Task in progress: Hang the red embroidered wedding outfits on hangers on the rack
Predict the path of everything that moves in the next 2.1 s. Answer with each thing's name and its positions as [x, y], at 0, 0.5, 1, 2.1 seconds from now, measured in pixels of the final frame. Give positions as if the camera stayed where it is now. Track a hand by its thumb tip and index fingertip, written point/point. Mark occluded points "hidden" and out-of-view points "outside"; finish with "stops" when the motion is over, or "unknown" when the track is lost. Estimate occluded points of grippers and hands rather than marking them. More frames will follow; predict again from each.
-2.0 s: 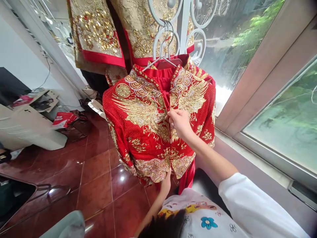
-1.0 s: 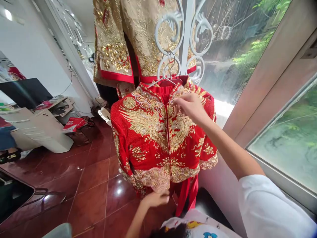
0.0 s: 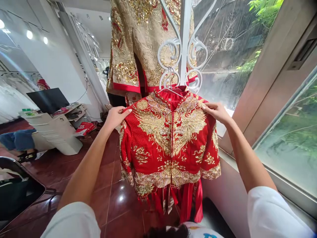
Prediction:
left hand: [133, 109]/[131, 112] [124, 121]/[126, 120] unknown
right hand: [202, 107]/[202, 111] [206, 110]/[203, 106] [212, 116]/[211, 123] [165, 118]/[170, 124]

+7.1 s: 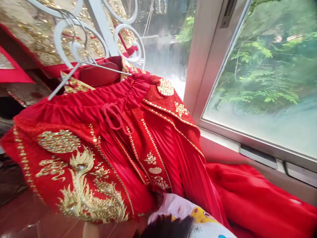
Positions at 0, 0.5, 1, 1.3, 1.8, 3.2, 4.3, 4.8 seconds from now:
red pleated skirt with gold embroidery: [121, 149] [121, 149] [126, 145] [133, 150] [130, 150] [133, 155] [137, 163] [122, 166]

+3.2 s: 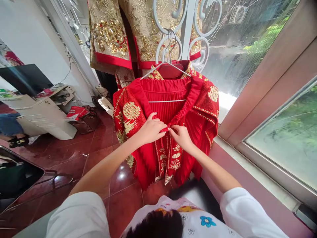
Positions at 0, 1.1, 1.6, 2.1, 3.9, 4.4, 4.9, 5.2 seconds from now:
red pleated skirt with gold embroidery: [166, 136] [170, 140] [158, 138] [161, 152] [219, 213] stops
white wire hanger: [166, 76] [166, 76] [166, 76] [166, 76] [199, 55] [234, 110] [241, 68] [243, 56]
red jacket with silver and gold embroidery: [156, 75] [156, 75] [156, 75] [156, 75] [156, 75] [156, 75] [166, 125] [167, 125]
left hand: [166, 132]/[165, 131] [141, 110]/[130, 95] [96, 77]/[102, 73] [123, 124]/[123, 126] [154, 103]/[154, 107] [156, 108]/[160, 114] [166, 109]/[167, 106] [171, 102]/[169, 107]
right hand: [169, 129]/[168, 133] [186, 98]/[201, 81] unknown

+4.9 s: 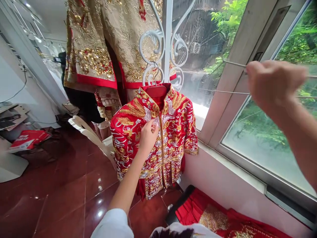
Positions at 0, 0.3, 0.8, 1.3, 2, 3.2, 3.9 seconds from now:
white wire hanger: [209, 90] [207, 81] [195, 90] [223, 75] [197, 109] stops
red jacket with silver and gold embroidery: [158, 139] [158, 139] [156, 135] [157, 134] [156, 137] [153, 127] [156, 130]
left hand: [156, 124]/[156, 121] [159, 117]/[158, 122] [160, 114]/[160, 117] [164, 137]/[166, 141] [171, 179]/[171, 182] [176, 191]/[174, 199] [148, 135]/[137, 130]

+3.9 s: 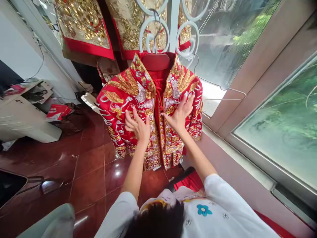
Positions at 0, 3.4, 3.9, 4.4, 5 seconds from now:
red jacket with silver and gold embroidery: [156, 112] [205, 197] stops
red skirt with silver and gold panels: [161, 161] [156, 119] [157, 127] [162, 125] [160, 123]
left hand: [147, 117]/[136, 110] [158, 108]/[154, 107] [157, 160]/[155, 160] [166, 121]/[168, 112] [150, 131]/[150, 132]
right hand: [165, 112]/[191, 96] [219, 149]/[218, 146] [168, 97]/[160, 84] [173, 124]/[171, 122] [173, 125]/[173, 127]

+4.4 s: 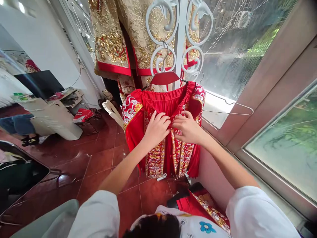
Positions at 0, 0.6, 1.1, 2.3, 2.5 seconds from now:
red skirt with silver and gold panels: [166, 132] [164, 130] [162, 126] [160, 127] [160, 130]
left hand: [169, 129]/[172, 121] [153, 137]/[154, 138] [160, 157]/[160, 154] [148, 111]/[144, 100] [138, 110]/[128, 96]
right hand: [175, 132]/[174, 131] [176, 133]/[176, 135] [174, 123]/[175, 128] [174, 114]/[177, 107] [179, 99]/[192, 83]

